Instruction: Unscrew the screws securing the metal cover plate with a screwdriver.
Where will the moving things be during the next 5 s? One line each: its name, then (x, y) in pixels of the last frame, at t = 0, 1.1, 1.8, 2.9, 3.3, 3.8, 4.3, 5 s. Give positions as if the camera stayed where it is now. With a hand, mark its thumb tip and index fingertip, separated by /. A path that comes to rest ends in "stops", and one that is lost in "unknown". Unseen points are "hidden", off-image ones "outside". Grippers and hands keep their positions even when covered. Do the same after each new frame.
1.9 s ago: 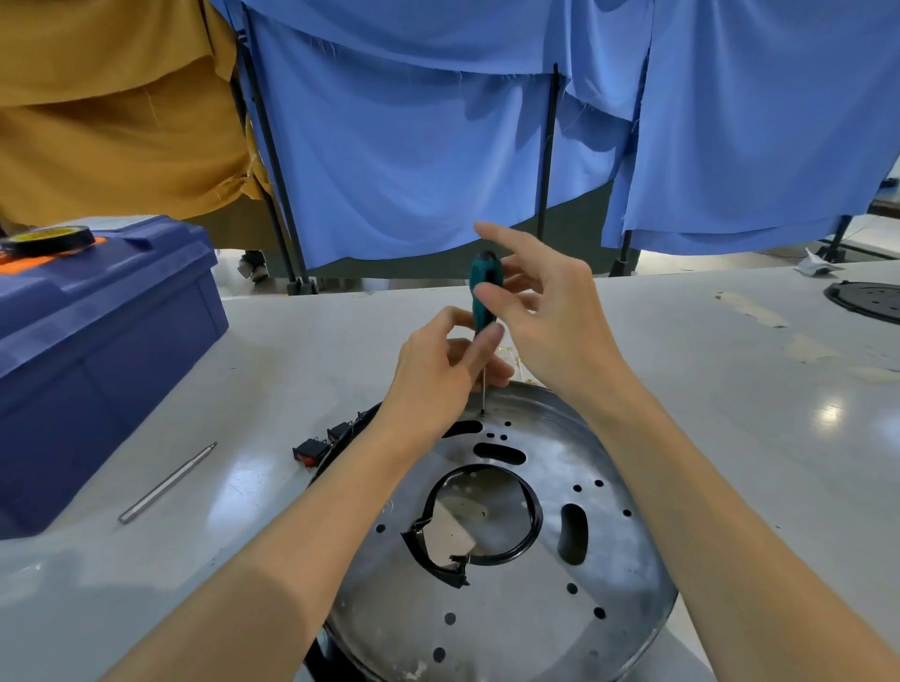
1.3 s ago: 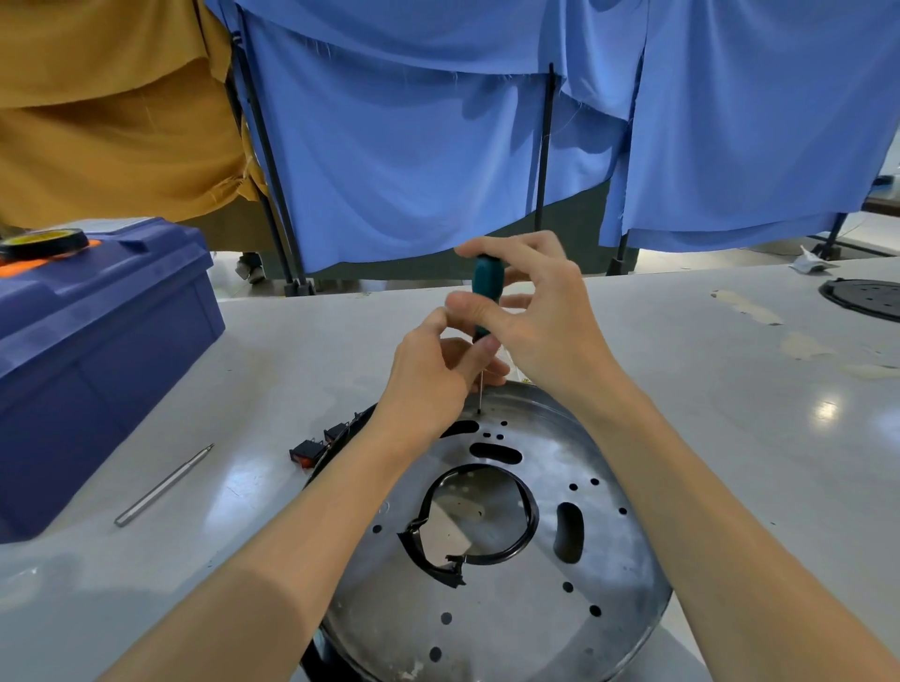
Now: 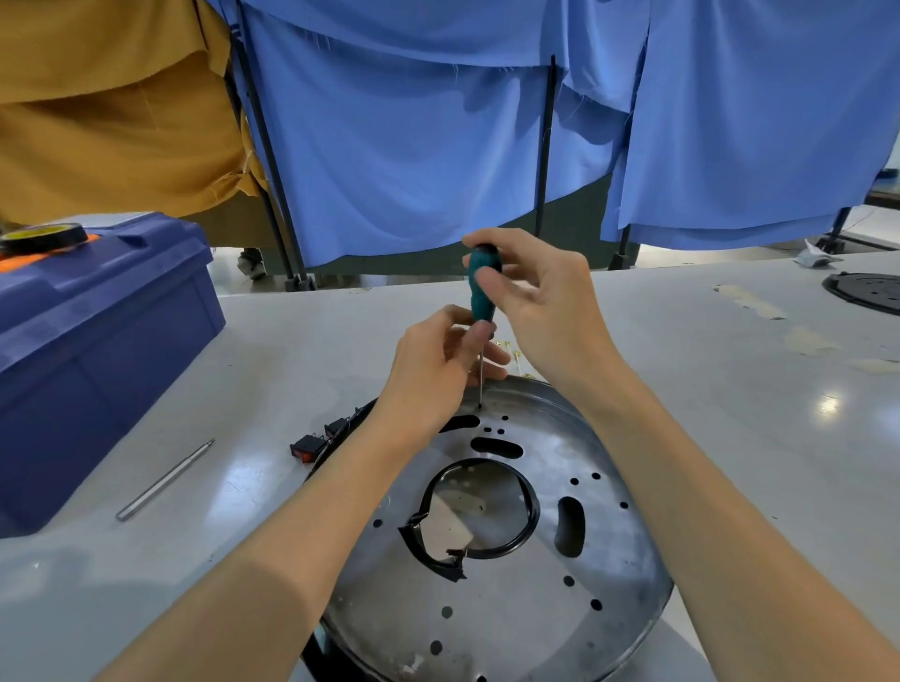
right hand: (475, 278)/(463, 242) (467, 277)/(462, 230) (468, 279)/(467, 226) (482, 276)/(473, 234) (474, 269)/(465, 238) (485, 276)/(481, 223) (458, 279)/(463, 231) (458, 280)/(471, 234)

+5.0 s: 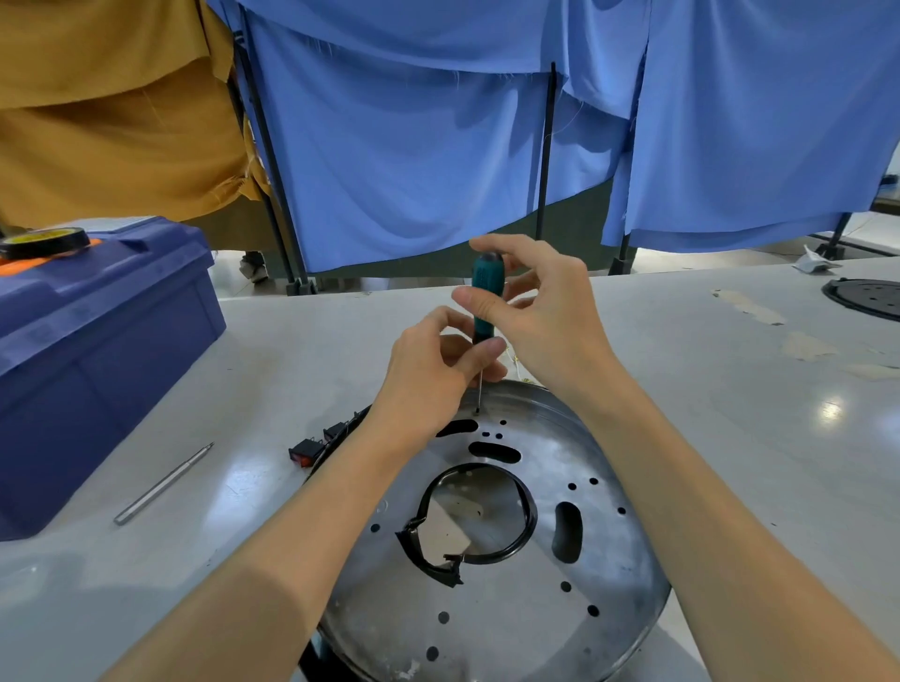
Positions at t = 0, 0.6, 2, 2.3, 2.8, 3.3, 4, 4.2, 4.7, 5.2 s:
teal-handled screwdriver: (484, 315) (543, 276) (513, 370) (514, 370) (514, 369) (515, 368) (516, 366) (516, 367) (525, 327) (541, 338)
long silver screw: (477, 411) hidden hidden hidden hidden hidden hidden (483, 375) (500, 378) (486, 432)
left hand: (496, 335)/(483, 336) (478, 363)/(476, 354) (459, 402)/(482, 398) (466, 403)/(476, 396) (463, 388)/(462, 388) (467, 391)/(460, 395) (468, 369)/(457, 375) (461, 343)/(458, 351) (488, 338)/(481, 341) (473, 367)/(491, 364)
right hand: (456, 285)/(470, 240) (553, 226)/(562, 178) (527, 380)/(530, 376) (526, 384)/(529, 376) (524, 386)/(529, 375) (517, 387)/(525, 374) (529, 383)/(532, 374) (524, 385)/(526, 375) (498, 364)/(505, 352) (530, 369)/(528, 362)

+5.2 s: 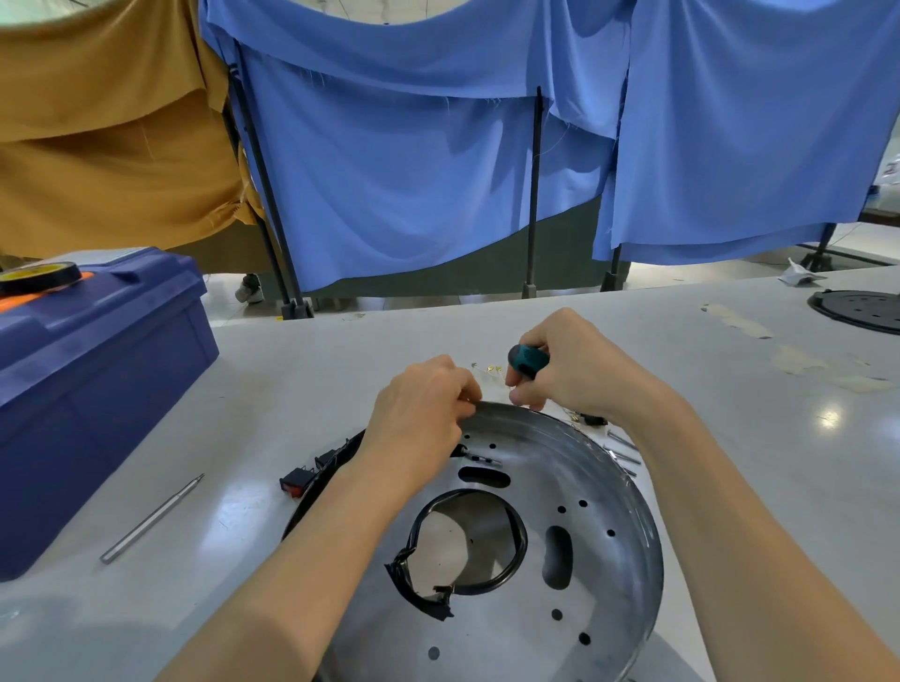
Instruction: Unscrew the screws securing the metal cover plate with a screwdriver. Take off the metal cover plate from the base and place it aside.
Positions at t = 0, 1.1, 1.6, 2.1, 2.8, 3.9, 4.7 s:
teal-handled screwdriver: (529, 361) (555, 350) (688, 430) (684, 455) hidden hidden hidden
round metal cover plate: (474, 562) (474, 562) (474, 562) (474, 562) (457, 564) (434, 354) (292, 392)
long silver screw: (477, 457) (511, 382) (631, 430) (624, 443) stops
left hand: (463, 392)/(481, 389) (490, 395)/(495, 360) (472, 426)/(466, 390) (473, 427)/(467, 390) (405, 445)/(390, 438) (460, 446)/(447, 438) (298, 433)/(308, 424)
right hand: (518, 393)/(516, 386) (523, 385)/(540, 390) (658, 437)/(660, 427) (647, 433)/(665, 428) (549, 460)/(541, 434) (556, 366)/(558, 380) (505, 445)/(488, 435)

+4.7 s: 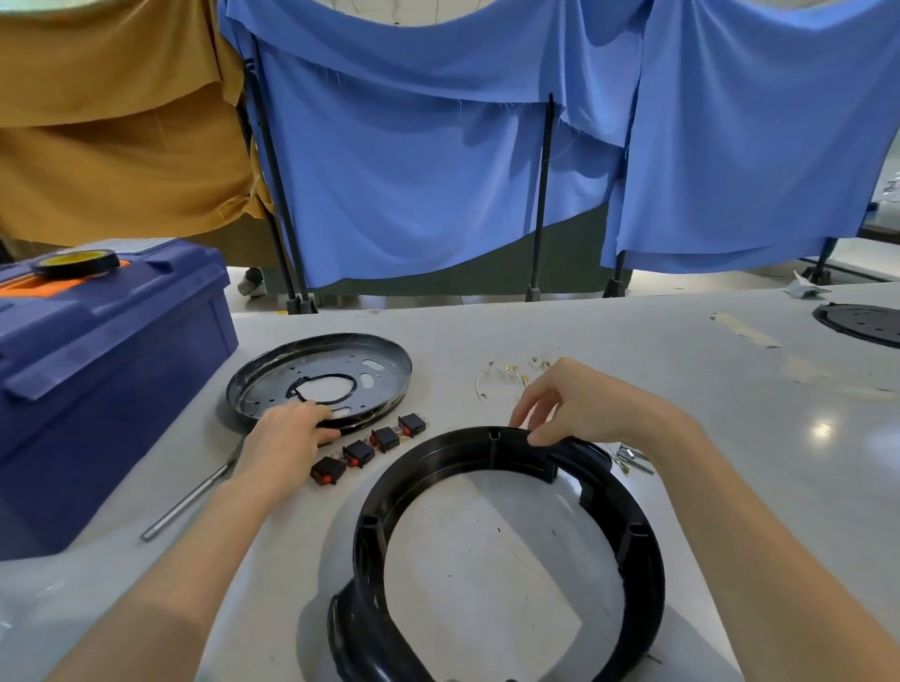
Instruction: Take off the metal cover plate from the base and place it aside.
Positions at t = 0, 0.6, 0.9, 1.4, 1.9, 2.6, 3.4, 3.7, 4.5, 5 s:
black plastic ring base: (502, 570) (508, 572) (515, 560) (462, 555) (452, 546) (441, 546) (446, 551) (453, 553) (452, 586) (452, 586)
small silver nut: hidden hidden (504, 469) (504, 469) (501, 468) (636, 425) hidden hidden hidden hidden
left hand: (325, 423)/(334, 415) (471, 454)/(471, 423) (451, 422)/(465, 408) (426, 417)/(435, 426) (415, 415)/(429, 420) (406, 420)/(419, 426) (399, 432)/(406, 428) (399, 446)/(398, 436) outside outside
right hand: (531, 440)/(514, 430) (548, 445)/(537, 440) (554, 433)/(543, 429) (558, 430)/(537, 435) (505, 482)/(507, 469) (656, 435)/(654, 433) (581, 408)/(580, 409) (516, 495)/(511, 493) (544, 496)/(515, 497) (542, 495)/(513, 494)

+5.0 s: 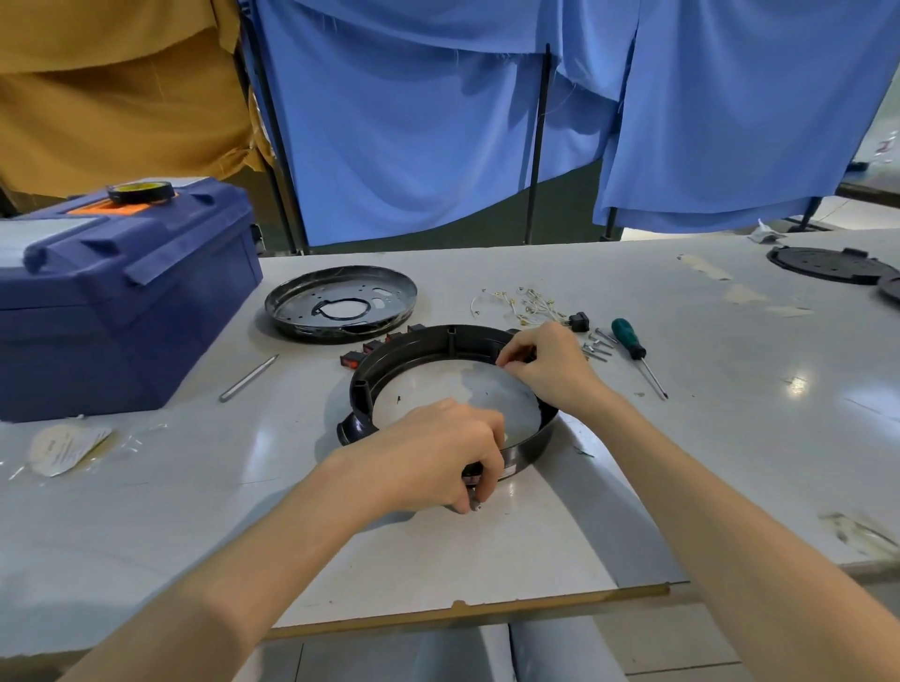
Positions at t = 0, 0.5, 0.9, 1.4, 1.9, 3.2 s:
black plastic ring base: (453, 404) (453, 404) (453, 404) (451, 420) (452, 420) (490, 374)
small metal clip: (474, 502) (520, 428) (495, 329) (596, 329) (597, 328) hidden
left hand: (466, 503)/(480, 501) (518, 435)/(522, 430) (493, 326)/(496, 327) (465, 354)/(456, 311) (451, 349)/(440, 307) (400, 310)/(402, 310)
right hand: (518, 365)/(497, 366) (502, 343)/(499, 343) (497, 326)/(496, 330) (605, 318)/(596, 320) (599, 299)/(593, 305) (580, 328)/(601, 341)

